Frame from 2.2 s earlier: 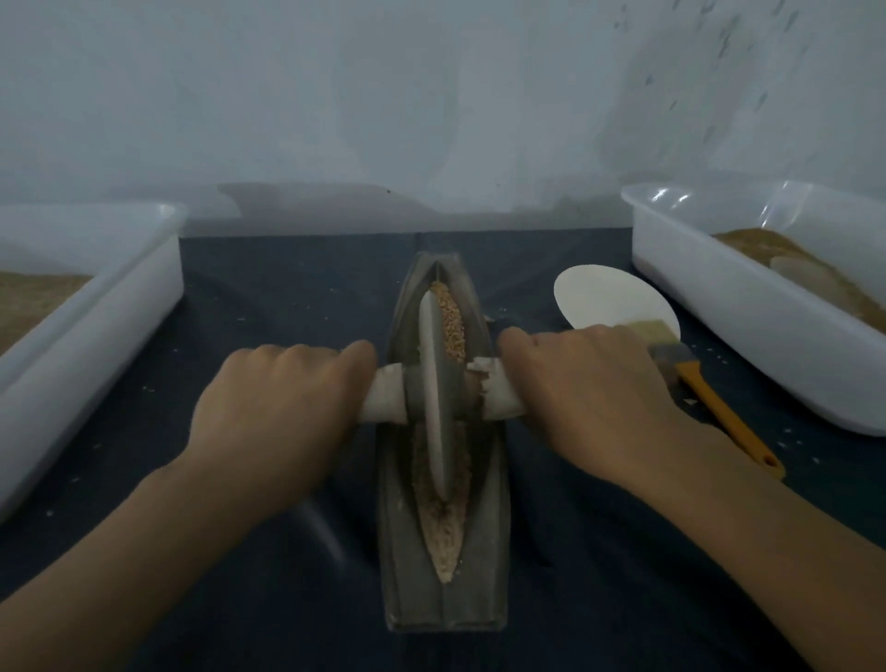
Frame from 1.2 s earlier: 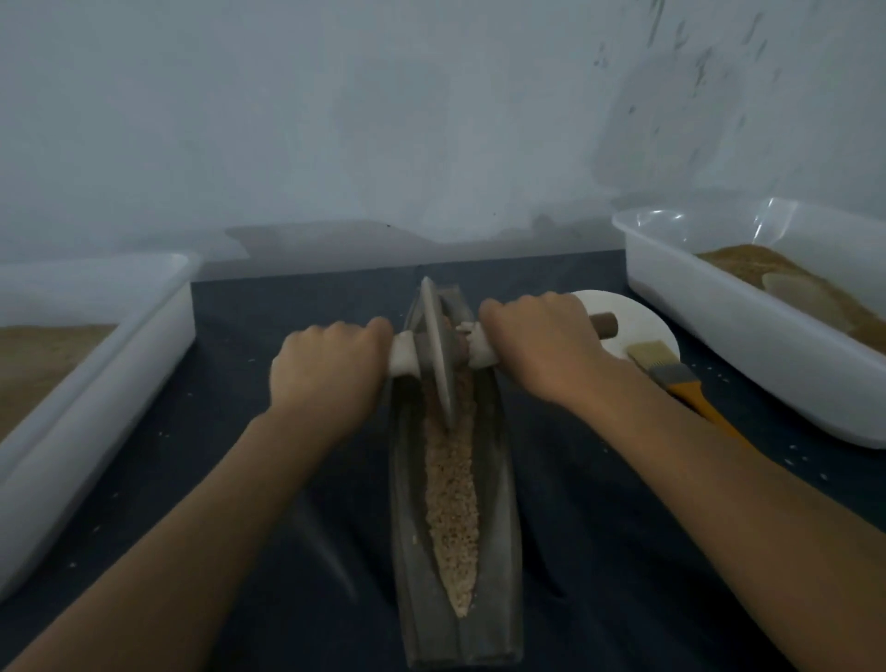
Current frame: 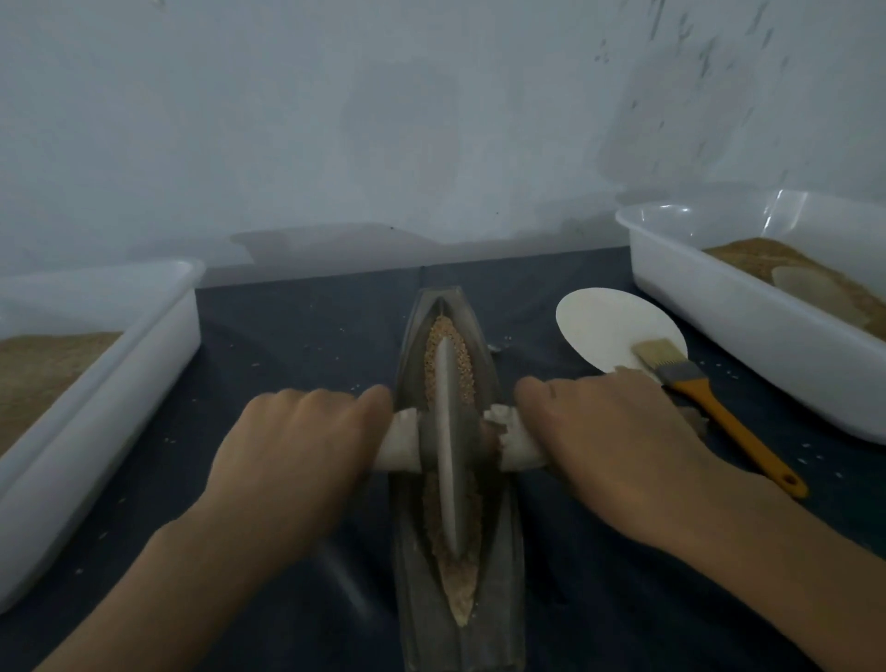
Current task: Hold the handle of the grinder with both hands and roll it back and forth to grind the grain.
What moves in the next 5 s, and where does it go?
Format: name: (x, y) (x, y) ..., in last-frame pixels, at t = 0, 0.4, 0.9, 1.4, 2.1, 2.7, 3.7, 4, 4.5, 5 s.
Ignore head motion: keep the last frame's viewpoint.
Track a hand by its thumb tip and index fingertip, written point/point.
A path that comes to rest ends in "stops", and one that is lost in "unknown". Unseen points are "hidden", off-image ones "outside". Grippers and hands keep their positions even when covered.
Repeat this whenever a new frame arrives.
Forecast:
metal grinding wheel with axle handles: (450, 442) (441, 352) (460, 443) (450, 368) (459, 343) (463, 409) (450, 357) (455, 372) (455, 371) (454, 433)
left hand: (349, 494)/(369, 434) (375, 362)/(368, 353) (334, 512)/(351, 456) (376, 375)/(371, 361) (375, 350)/(376, 334) (357, 442)/(366, 411) (373, 372)/(370, 358) (376, 379)/(373, 362) (357, 394)/(363, 378) (356, 469)/(357, 434)
right hand: (574, 463)/(548, 426) (511, 341)/(504, 320) (564, 459)/(545, 421) (513, 364)/(515, 346) (512, 342)/(518, 325) (549, 428)/(540, 395) (515, 351)/(519, 332) (521, 371)/(526, 349) (518, 363)/(526, 347) (574, 443)/(556, 414)

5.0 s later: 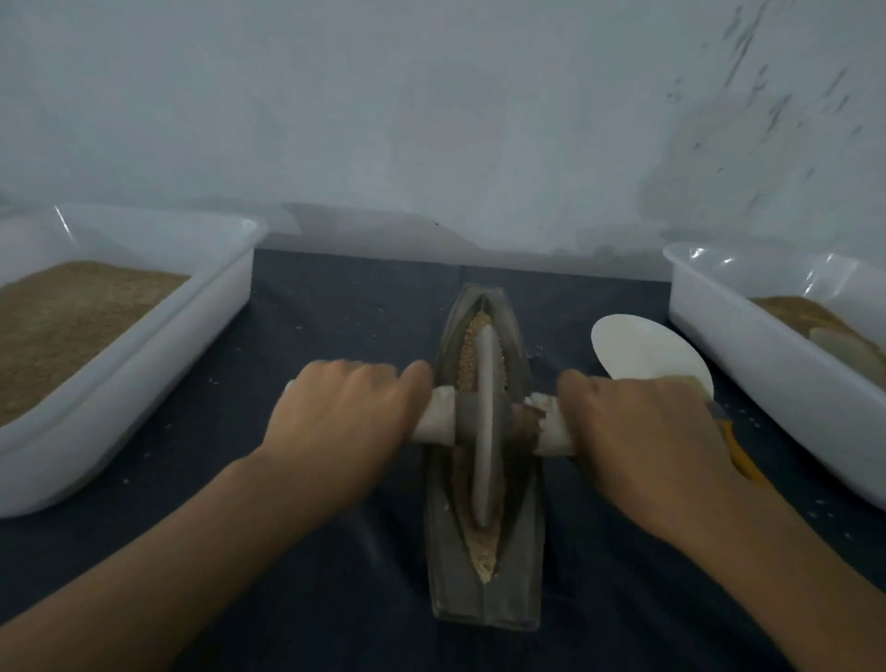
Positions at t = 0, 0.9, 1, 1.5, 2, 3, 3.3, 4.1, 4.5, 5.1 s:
metal grinding wheel with axle handles: (486, 423) (472, 435) (471, 418) (493, 351) (485, 372) (478, 386) (475, 390) (486, 382) (486, 367) (447, 336)
left hand: (387, 439)/(398, 406) (373, 465)/(381, 429) (377, 450)/(386, 415) (414, 344)/(419, 329) (399, 385)/(409, 362) (436, 427)/(461, 346) (428, 424)/(444, 374) (440, 393)/(468, 357) (437, 377)/(479, 337) (412, 348)/(443, 308)
right hand: (595, 455)/(586, 423) (621, 462)/(600, 432) (603, 438)/(588, 413) (549, 359)/(562, 344) (557, 377)/(558, 362) (516, 410)/(502, 292) (526, 401)/(517, 373) (524, 395)/(515, 377) (524, 386)/(515, 365) (480, 345)/(478, 334)

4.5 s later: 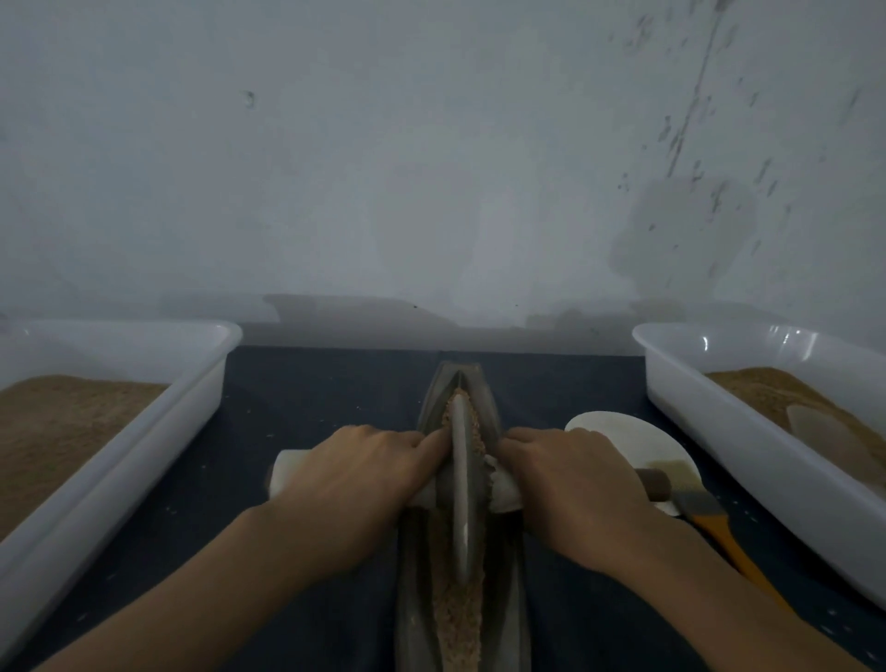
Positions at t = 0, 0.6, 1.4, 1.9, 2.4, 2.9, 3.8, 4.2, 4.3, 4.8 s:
metal grinding wheel with axle handles: (464, 484) (423, 443) (432, 489) (434, 422) (426, 454) (432, 468) (435, 496) (420, 424) (419, 434) (415, 437)
left hand: (412, 497)/(453, 454) (388, 458)/(417, 416) (356, 485)/(345, 465) (365, 422)/(361, 409) (358, 452)/(350, 440) (357, 466)/(355, 448) (347, 488)/(340, 476) (371, 433)/(360, 424) (365, 445)/(355, 436) (378, 439)/(366, 432)
right hand: (505, 500)/(494, 477) (458, 449)/(455, 439) (519, 495)/(514, 481) (479, 430)/(491, 416) (492, 452)/(492, 443) (498, 472)/(497, 460) (514, 529)/(515, 504) (476, 421)/(477, 404) (484, 427)/(480, 413) (487, 429)/(486, 421)

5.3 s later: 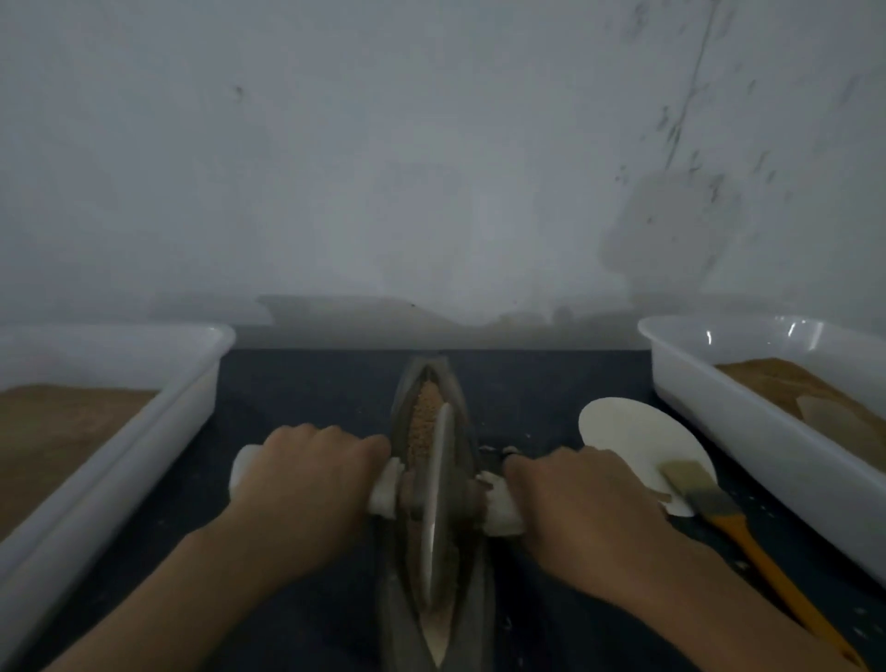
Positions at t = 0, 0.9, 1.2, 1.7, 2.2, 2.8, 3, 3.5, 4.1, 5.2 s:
metal grinding wheel with axle handles: (436, 499) (436, 487) (431, 438) (434, 477) (440, 479) (427, 431) (438, 484) (425, 434) (431, 456) (433, 443)
left hand: (372, 493)/(363, 475) (356, 482)/(333, 476) (364, 446)/(350, 436) (355, 480)/(346, 468) (366, 479)/(357, 468) (370, 441)/(363, 431) (359, 486)/(351, 476) (366, 446)/(357, 437) (367, 461)/(357, 451) (371, 448)/(365, 434)
right hand: (515, 514)/(510, 491) (498, 491)/(498, 473) (486, 436)/(487, 421) (499, 469)/(497, 458) (493, 485)/(494, 469) (480, 421)/(481, 410) (496, 481)/(489, 460) (482, 421)/(478, 409) (487, 450)/(489, 436) (487, 439)/(484, 424)

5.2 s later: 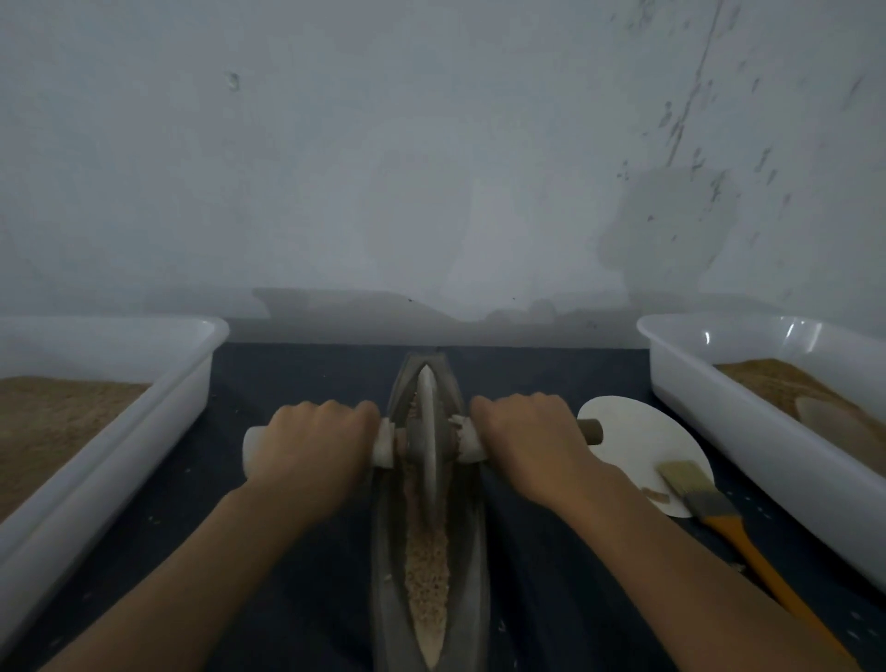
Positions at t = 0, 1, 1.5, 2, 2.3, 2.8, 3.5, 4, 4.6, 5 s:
metal grinding wheel with axle handles: (429, 441) (428, 513) (427, 439) (426, 461) (425, 460) (428, 450) (421, 440) (434, 486) (432, 503) (424, 436)
left hand: (366, 445)/(361, 431) (346, 518)/(335, 499) (366, 439)/(359, 430) (361, 465)/(350, 453) (364, 469)/(353, 458) (364, 454)/(357, 441) (369, 448)/(359, 438) (356, 484)/(349, 471) (358, 509)/(340, 490) (367, 440)/(359, 431)
right hand: (484, 437)/(481, 422) (498, 503)/(483, 469) (483, 435)/(480, 416) (489, 454)/(483, 435) (486, 450)/(481, 429) (484, 449)/(493, 437) (488, 433)/(483, 416) (500, 484)/(494, 461) (505, 501)/(496, 476) (485, 434)/(485, 412)

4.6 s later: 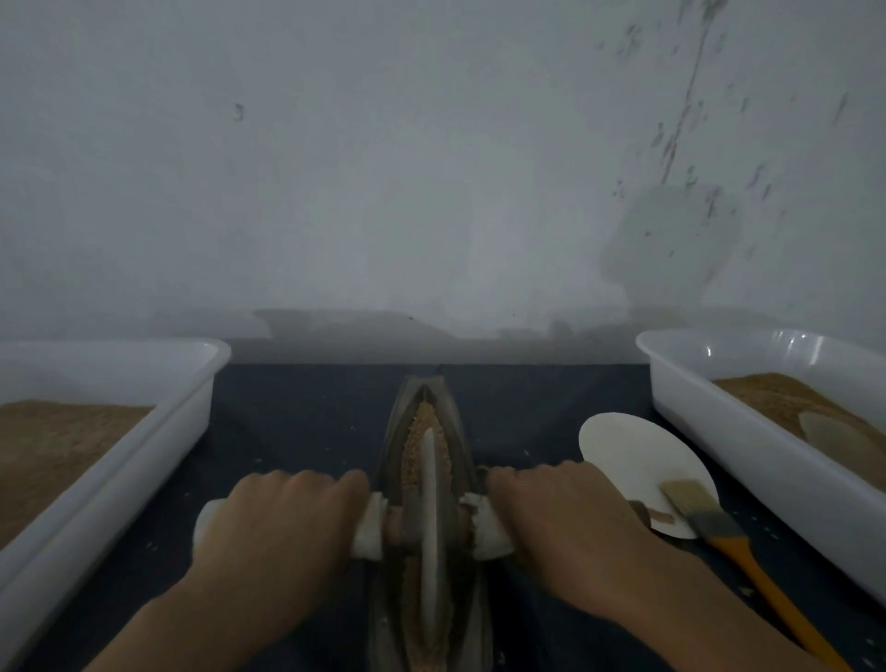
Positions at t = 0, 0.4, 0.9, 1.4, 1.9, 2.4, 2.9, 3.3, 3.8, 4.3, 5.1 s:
metal grinding wheel with axle handles: (431, 527) (423, 457) (428, 513) (424, 515) (423, 454) (430, 528) (421, 502) (429, 490) (434, 539) (425, 458) (424, 465)
left hand: (357, 533)/(338, 514) (366, 462)/(358, 453) (361, 515)/(345, 501) (360, 528)/(363, 514) (367, 461)/(357, 450) (362, 532)/(345, 514) (372, 511)/(355, 493) (376, 487)/(360, 470) (349, 548)/(338, 537) (362, 465)/(354, 456) (363, 471)/(356, 462)
right hand: (505, 524)/(495, 498) (485, 455)/(484, 432) (507, 518)/(500, 491) (498, 505)/(488, 479) (486, 453)/(485, 430) (498, 519)/(489, 488) (498, 488)/(486, 465) (501, 485)/(492, 464) (545, 582)/(523, 520) (491, 457)/(485, 441) (485, 456)/(479, 439)

